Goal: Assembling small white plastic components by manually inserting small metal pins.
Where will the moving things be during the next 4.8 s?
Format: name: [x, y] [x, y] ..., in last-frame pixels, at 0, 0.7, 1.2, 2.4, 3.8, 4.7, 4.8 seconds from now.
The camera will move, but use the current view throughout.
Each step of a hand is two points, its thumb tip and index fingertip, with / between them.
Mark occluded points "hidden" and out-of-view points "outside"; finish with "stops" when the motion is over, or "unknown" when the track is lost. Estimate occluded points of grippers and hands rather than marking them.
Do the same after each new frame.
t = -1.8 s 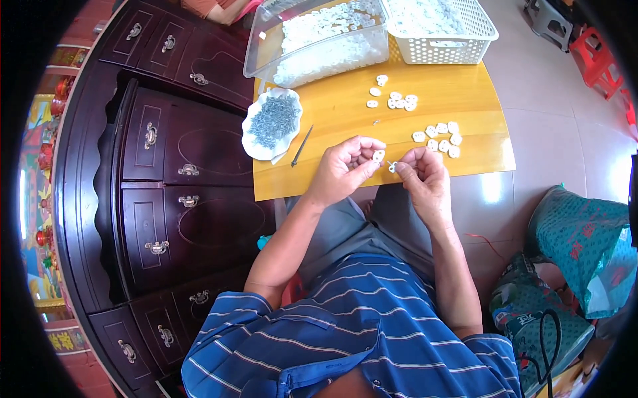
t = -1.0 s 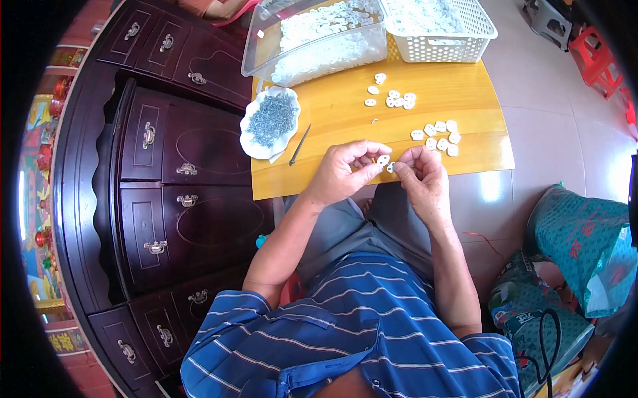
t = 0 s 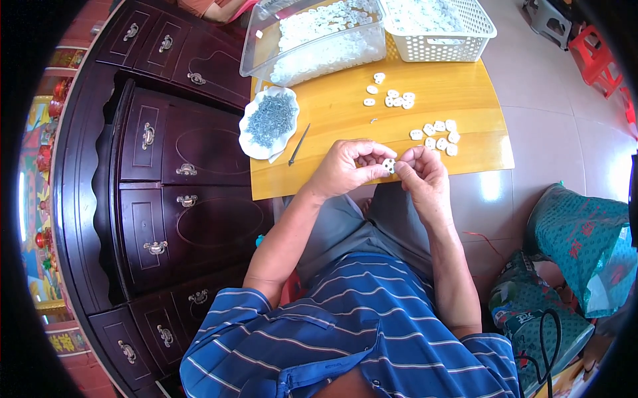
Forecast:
white oval two-hole plastic cap: [388, 164] [395, 155] [395, 162] [394, 163] [411, 143] stops
white plastic base with metal pins: [392, 168] [395, 161] [395, 167] [395, 166] [411, 144] stops
left hand: [387, 171]/[393, 160] [399, 167]/[396, 143] [398, 168]/[398, 152] [398, 168]/[398, 156] [373, 123]/[370, 120] [367, 114]/[365, 112] [368, 114]/[366, 112]
right hand: [396, 163]/[402, 160] [404, 158]/[409, 154] [405, 155]/[408, 153] [404, 160]/[407, 158] [407, 158]/[407, 155] [397, 143]/[399, 139] [389, 132]/[390, 130]

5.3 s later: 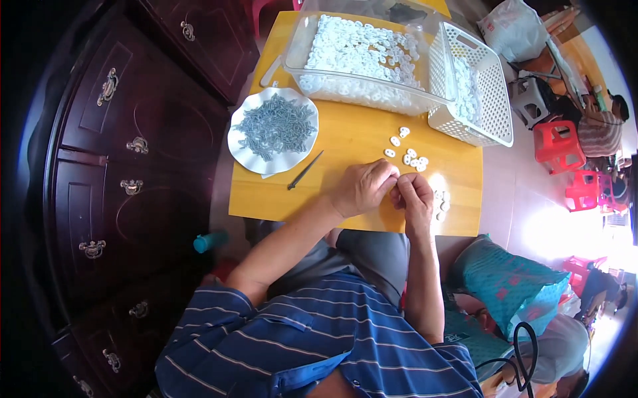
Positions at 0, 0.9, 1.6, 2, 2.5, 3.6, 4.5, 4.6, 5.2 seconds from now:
white plastic base with metal pins: [404, 132] [404, 128] [385, 156] [373, 169] [360, 186] hidden [388, 214] stops
white oval two-hole plastic cap: [405, 130] [404, 127] [384, 154] [370, 165] [354, 178] hidden hidden hidden hidden
left hand: [396, 178]/[391, 177] [385, 163]/[384, 162] [377, 158]/[376, 155] [361, 174]/[361, 171] [350, 167]/[349, 167] [377, 205]/[376, 204] [378, 212]/[378, 209] stops
right hand: [403, 177]/[397, 185] [405, 129]/[408, 124] [388, 161]/[388, 157] [373, 170]/[368, 173] [368, 177]/[364, 178] [376, 217]/[379, 214] [388, 216]/[386, 209] [388, 216]/[386, 209] [383, 217]/[383, 211]

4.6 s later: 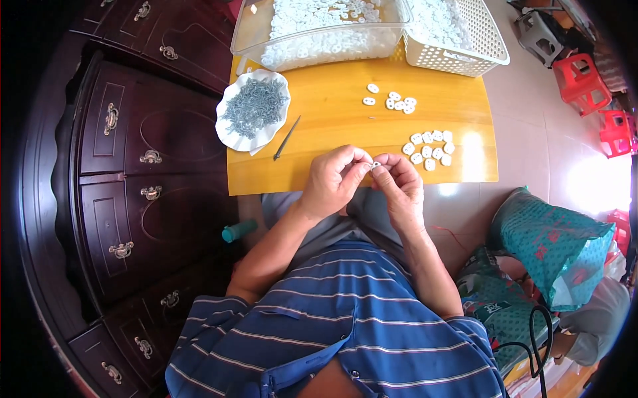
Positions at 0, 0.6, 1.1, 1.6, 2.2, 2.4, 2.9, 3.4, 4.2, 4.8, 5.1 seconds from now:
white plastic base with metal pins: [376, 165] [375, 168] [381, 164] [395, 162] [392, 162] [388, 163] [379, 164] [371, 167] [369, 169] stops
white oval two-hole plastic cap: hidden hidden hidden [347, 151] [342, 153] [343, 153] [350, 161] [354, 162] [359, 165] stops
small metal pin: [370, 164] [371, 167] [376, 164] [390, 160] [387, 160] [383, 161] [374, 162] [366, 166] hidden hidden hidden
left hand: [366, 165]/[365, 162] [366, 165]/[365, 163] [368, 162]/[368, 153] [349, 154]/[350, 141] [346, 155]/[339, 150] [345, 156]/[344, 149] [352, 167]/[357, 156] [356, 171]/[357, 155] [360, 177]/[362, 162] stops
right hand: [377, 167]/[375, 161] [375, 171]/[375, 165] [381, 168]/[382, 159] [396, 165]/[396, 157] [394, 166]/[393, 157] [390, 167]/[389, 158] [381, 168]/[380, 158] [373, 171]/[372, 163] [370, 173]/[367, 167] stops

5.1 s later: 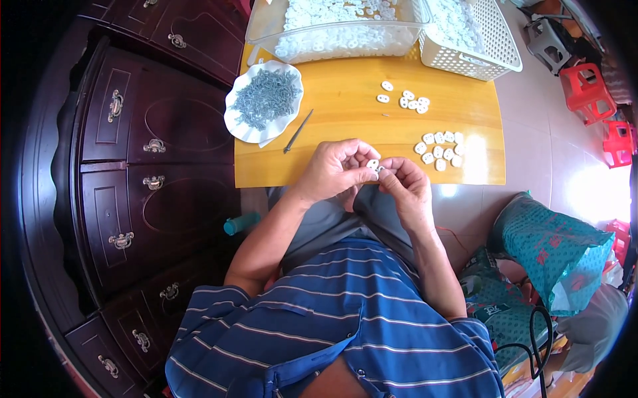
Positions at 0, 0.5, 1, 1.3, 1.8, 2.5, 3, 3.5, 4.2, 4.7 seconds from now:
white oval two-hole plastic cap: [373, 164] [376, 166] [377, 168] [378, 164] [377, 165] [378, 165] [380, 165] [383, 164] stops
left hand: [376, 175]/[377, 162] [377, 178]/[380, 163] [379, 183]/[385, 168] [382, 170]/[384, 152] [381, 172]/[383, 154] [382, 169]/[384, 154] [384, 168]/[386, 154] [385, 169]/[388, 155] [385, 172]/[390, 155] [388, 175]/[395, 156]
right hand: [383, 170]/[379, 166] [382, 171]/[381, 163] [384, 169]/[376, 168] [388, 164]/[382, 163] [390, 162]/[383, 165] [392, 161]/[384, 165] [395, 161]/[386, 167] [398, 160]/[389, 165] [400, 163]/[392, 165] [402, 163]/[393, 165]

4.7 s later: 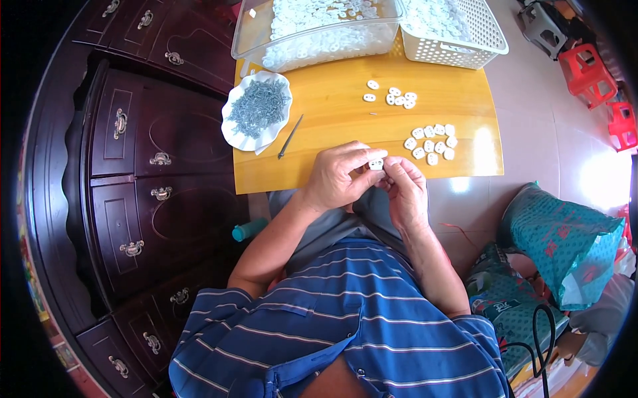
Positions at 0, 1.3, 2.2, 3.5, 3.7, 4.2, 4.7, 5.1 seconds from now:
white plastic base with metal pins: [376, 165] [379, 163] [381, 165] [382, 161] [384, 161] [391, 166] [388, 162] [399, 154]
white oval two-hole plastic cap: [376, 163] [379, 162] [380, 164] [382, 160] [384, 160] [391, 165] [388, 161] [399, 153]
left hand: [378, 173]/[383, 153] [380, 169]/[387, 155] [382, 171]/[384, 161] [378, 161]/[380, 164] [381, 161]/[383, 165] [382, 166]/[388, 159] [385, 173]/[397, 151] [394, 157]/[407, 142]
right hand: [392, 160]/[383, 163] [390, 160]/[382, 164] [393, 157]/[379, 164] [387, 163]/[386, 165] [387, 163]/[387, 166] [402, 156]/[394, 162] [395, 159]/[399, 155] [412, 151]/[411, 148]

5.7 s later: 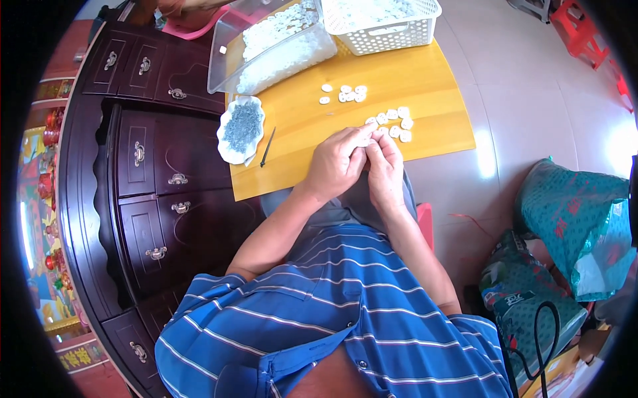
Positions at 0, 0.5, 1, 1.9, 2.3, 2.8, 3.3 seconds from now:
white plastic base with metal pins: [365, 143] [366, 140] [368, 136] [367, 144] [360, 148] [360, 144] [350, 151]
white oval two-hole plastic cap: [365, 142] [366, 139] [368, 135] [367, 143] [360, 147] [360, 143] [350, 151]
left hand: [361, 145]/[374, 126] [360, 141]/[372, 127] [369, 140]/[373, 126] [363, 151]/[370, 132] [357, 149]/[353, 145] [352, 151]/[348, 152] [353, 161]/[355, 146]
right hand: [370, 139]/[364, 134] [371, 135]/[362, 139] [381, 133]/[372, 139] [380, 131]/[366, 136] [370, 137]/[360, 138] [366, 145]/[360, 145] [361, 144]/[355, 154]

